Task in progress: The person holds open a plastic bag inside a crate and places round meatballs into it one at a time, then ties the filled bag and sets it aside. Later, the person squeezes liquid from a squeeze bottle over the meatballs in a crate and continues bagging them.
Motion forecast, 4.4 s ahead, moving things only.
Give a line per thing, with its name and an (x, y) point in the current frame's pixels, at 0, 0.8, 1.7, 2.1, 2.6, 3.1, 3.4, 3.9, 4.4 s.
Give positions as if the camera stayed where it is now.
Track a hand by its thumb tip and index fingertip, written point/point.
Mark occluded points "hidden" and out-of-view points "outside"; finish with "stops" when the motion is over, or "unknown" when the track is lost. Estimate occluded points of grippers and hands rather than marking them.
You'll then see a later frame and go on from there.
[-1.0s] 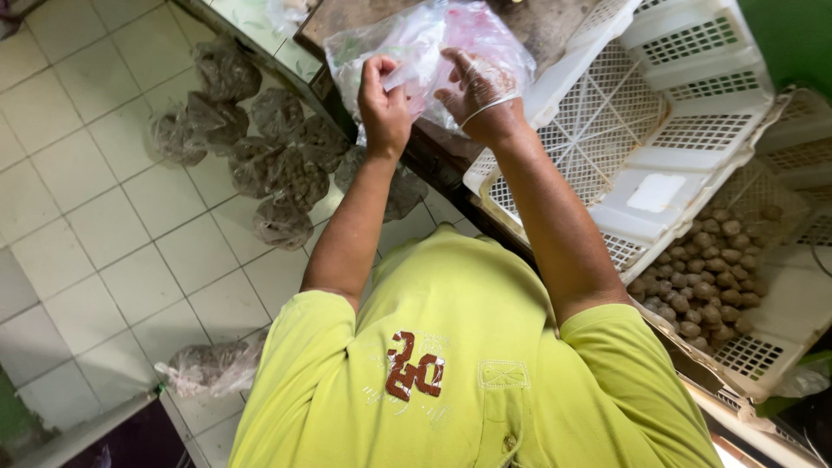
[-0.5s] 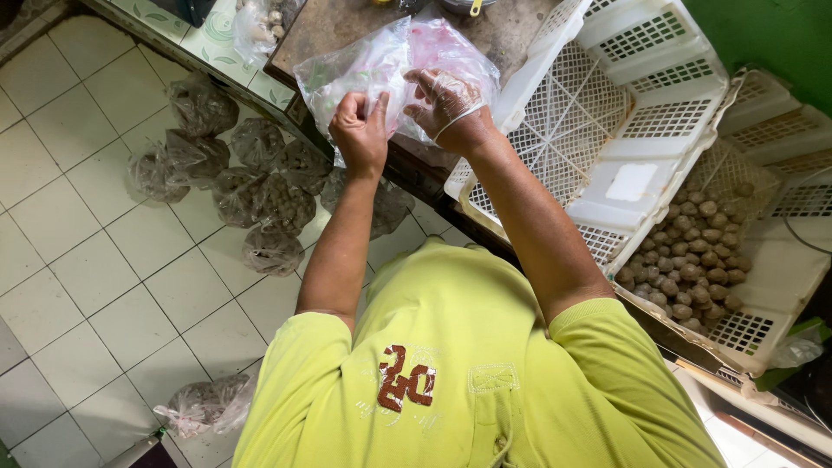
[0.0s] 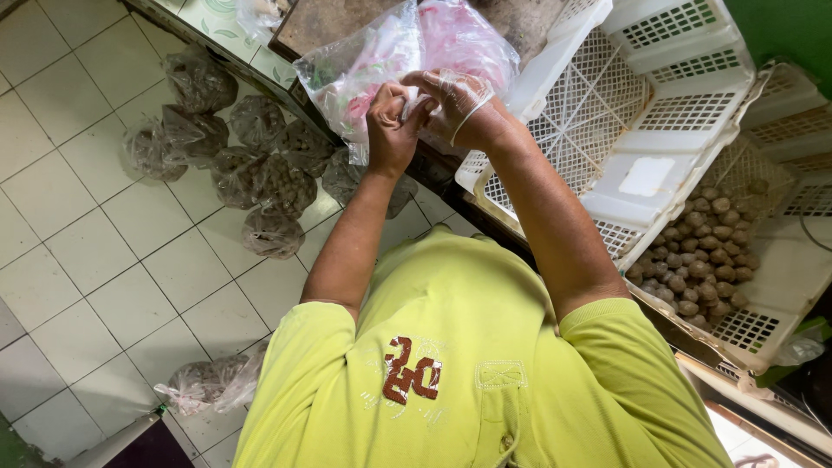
clear pack of red-and-white plastic bags: (364, 73) (360, 80) (391, 126) (340, 59) (357, 80) (356, 72) (347, 57) (340, 51) (416, 75)
single translucent plastic bag: hidden hidden hidden hidden hidden (410, 127) (484, 197) (552, 241) (582, 176)
left hand: (433, 102)/(417, 114) (402, 94)/(410, 85) (421, 147)/(409, 152) (377, 81)/(389, 51) (424, 144)/(414, 119) (402, 93)/(390, 56) (381, 96)/(376, 72) (386, 80)/(357, 34) (624, 271)/(649, 225)
right hand: (427, 113)/(410, 82) (435, 112)/(429, 109) (472, 78)/(475, 90) (462, 64)/(456, 62) (450, 75)/(447, 50) (468, 168)/(454, 171) (667, 244)/(652, 244) (744, 291)/(733, 279) (708, 280)/(732, 268)

